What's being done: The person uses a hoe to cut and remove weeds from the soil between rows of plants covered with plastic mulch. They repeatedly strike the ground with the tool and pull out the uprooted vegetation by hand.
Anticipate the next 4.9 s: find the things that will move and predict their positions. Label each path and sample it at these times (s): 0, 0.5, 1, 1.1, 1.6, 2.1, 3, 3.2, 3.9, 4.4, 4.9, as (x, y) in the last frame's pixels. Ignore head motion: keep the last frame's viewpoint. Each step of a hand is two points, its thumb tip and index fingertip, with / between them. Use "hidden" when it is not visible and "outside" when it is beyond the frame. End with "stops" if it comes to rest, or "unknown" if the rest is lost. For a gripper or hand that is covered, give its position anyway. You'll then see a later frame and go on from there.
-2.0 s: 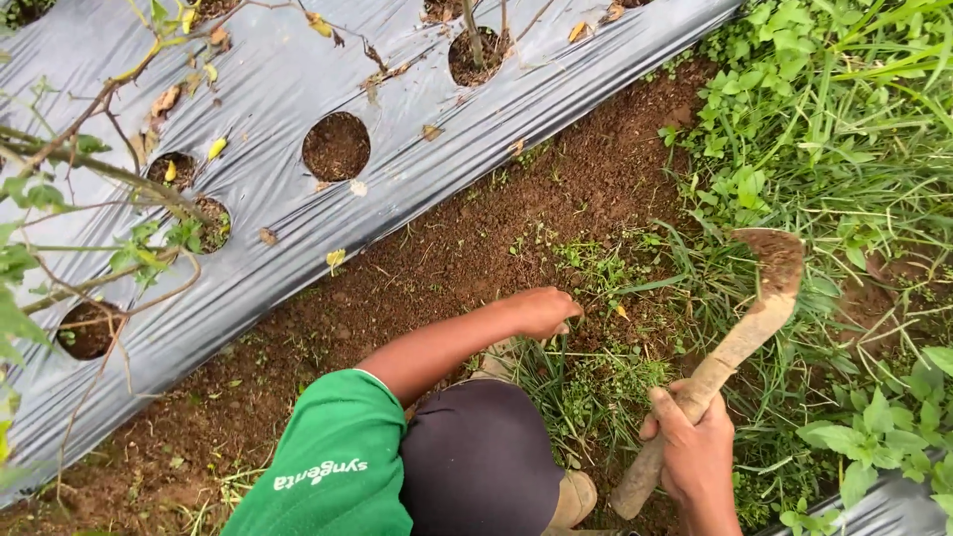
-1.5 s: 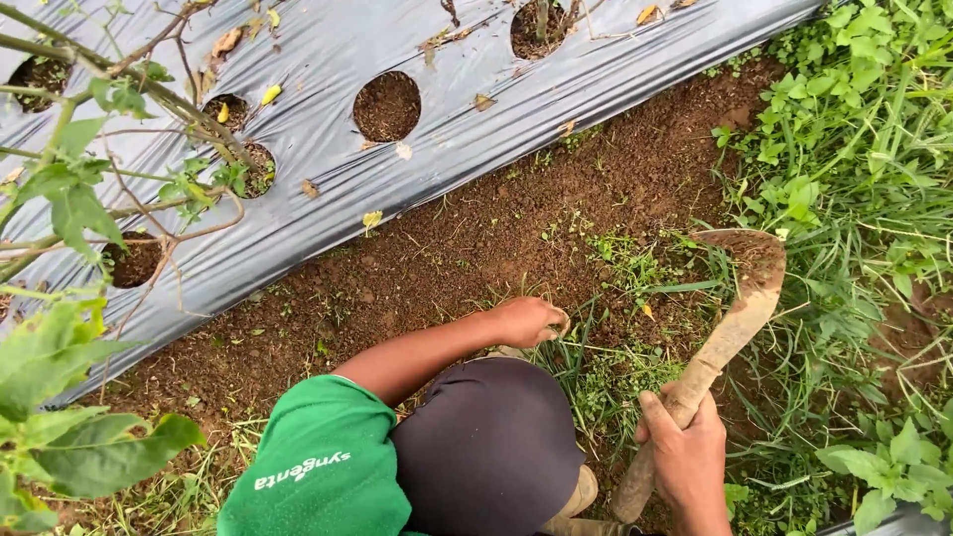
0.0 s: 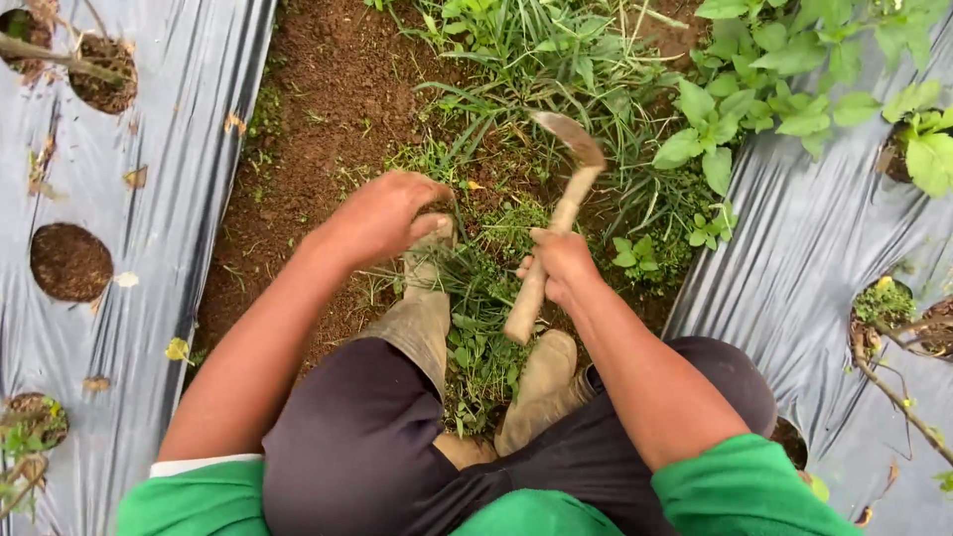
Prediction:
hand hoe with wooden handle: (566, 213) (547, 193) (557, 185) (552, 175) (538, 184) (572, 191) (556, 190) (523, 204) (551, 211) (567, 178) (534, 218)
clump of long grass: (524, 98) (524, 98) (524, 98) (524, 98) (555, 85) (545, 108) (533, 115) (523, 119) (523, 138) (519, 125) (507, 166)
left hand: (443, 225)/(444, 204) (485, 129)/(503, 101) (484, 118)/(476, 132) (485, 116)/(478, 130) (490, 119)/(482, 131) (490, 122)/(483, 133) (487, 118)/(482, 134) (484, 119)/(483, 129) (490, 205)/(487, 208) (498, 193)/(487, 197) (475, 128)/(472, 100)
right hand: (537, 235)/(544, 241) (528, 207)/(543, 215) (536, 184)/(549, 197) (532, 188)/(545, 196) (528, 193)/(539, 196) (535, 201)/(552, 203) (537, 207)/(549, 209) (522, 219)/(534, 213) (534, 232)/(544, 234) (534, 193)/(546, 200) (526, 250)/(538, 243)

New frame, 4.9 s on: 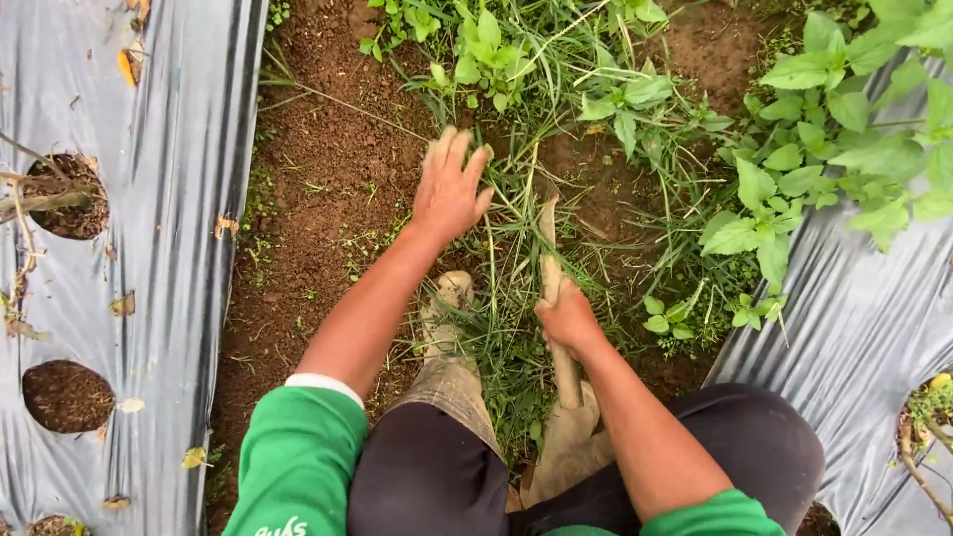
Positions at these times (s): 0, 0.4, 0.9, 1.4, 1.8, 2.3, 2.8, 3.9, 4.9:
hand hoe with wooden handle: (551, 271) (621, 280) (601, 298) (607, 310) (596, 330) (683, 334) (626, 324) (576, 287) (944, 382)
clump of long grass: (524, 231) (556, 237) (537, 255) (531, 290) (531, 290) (528, 266) (550, 254) stops
left hand: (487, 187)/(482, 154) (509, 245)/(510, 236) (529, 258)/(508, 232) (511, 274)/(505, 222) (578, 236)/(575, 215) (552, 271)/(549, 269) (562, 206)/(552, 208) (568, 212)/(542, 206) (650, 324)/(642, 313)
right hand: (544, 310)/(555, 297) (602, 321)/(620, 319) (596, 348)/(626, 321) (591, 365)/(631, 335) (576, 387)/(618, 356) (631, 388)/(672, 366) (595, 346)/(595, 343) (554, 300)/(557, 307) (838, 405)/(905, 427)

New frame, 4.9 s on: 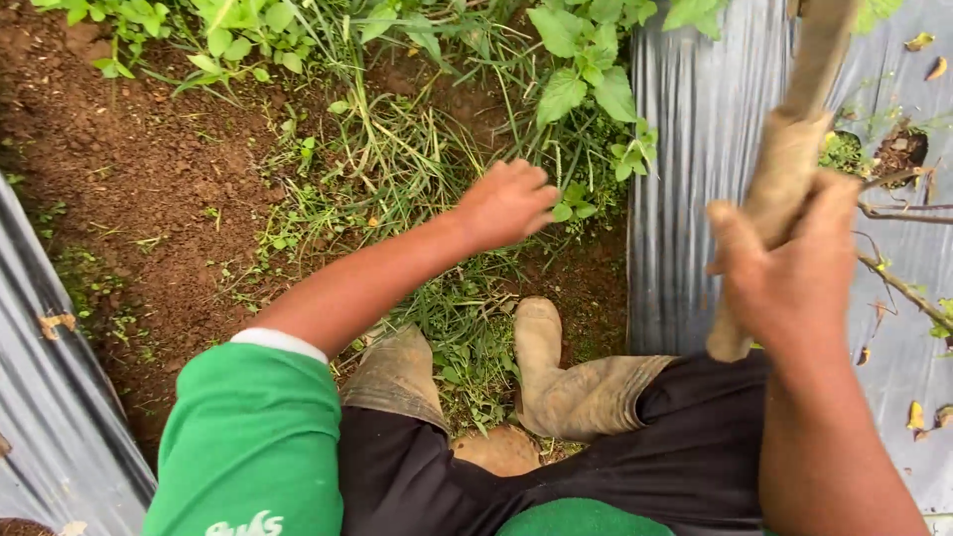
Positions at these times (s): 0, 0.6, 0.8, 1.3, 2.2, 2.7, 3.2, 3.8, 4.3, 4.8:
hand hoe with wooden handle: (792, 134) (774, 136) (777, 137) (739, 144) (743, 154) (742, 150) (754, 148) (752, 152) stops
left hand: (552, 212)/(542, 205) (576, 193)/(577, 208) (547, 207)/(566, 208) (472, 231)/(479, 227) (541, 238)/(543, 219) (545, 248)/(528, 251) (510, 191)/(505, 191) (584, 211)/(601, 197) (541, 216)/(548, 188) (555, 210)/(559, 214)
right hand: (711, 206)/(776, 198) (717, 184)/(750, 197) (717, 186)/(749, 199) (690, 197)/(720, 200) (687, 204)/(721, 209) (687, 201)/(721, 204) (696, 200)/(733, 209) (697, 205)/(730, 211) (698, 207)/(733, 215) (700, 213)/(733, 219)

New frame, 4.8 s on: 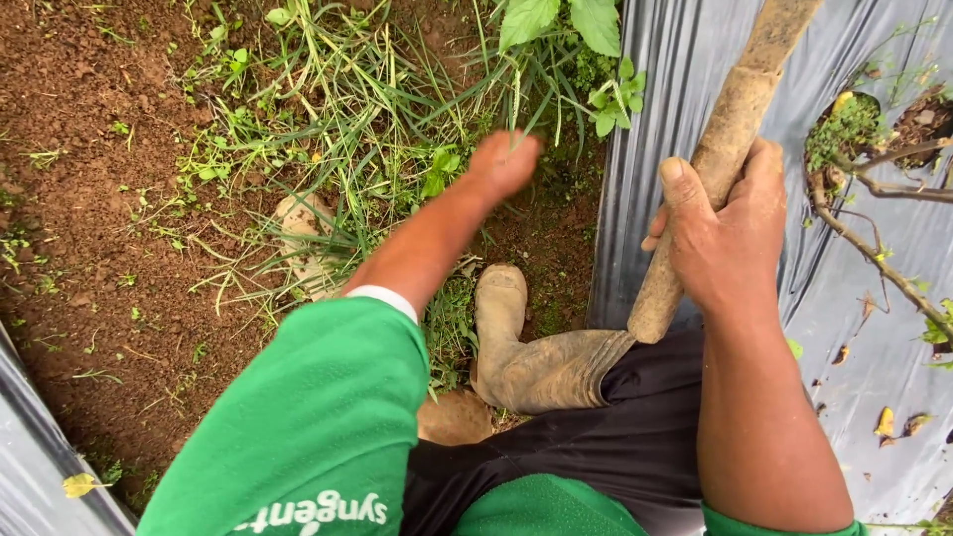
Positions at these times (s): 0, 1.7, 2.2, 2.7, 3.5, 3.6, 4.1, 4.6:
hand hoe with wooden handle: (748, 89) (739, 90) (751, 86) (746, 83) (574, 141) (547, 146) (469, 178) (481, 171)
left hand: (525, 160)/(530, 165) (581, 106)/(560, 102) (559, 151)/(566, 137) (554, 137)/(551, 161) (537, 150)/(555, 104) (515, 162)/(533, 126) (442, 184)/(456, 162) (461, 179)/(470, 159)
right hand: (670, 160)/(708, 171) (664, 160)/(705, 171) (669, 155)/(712, 169) (666, 157)/(707, 172) (540, 220)/(588, 186) (516, 235)/(563, 192) (744, 196)/(745, 172) (767, 155)/(850, 139)

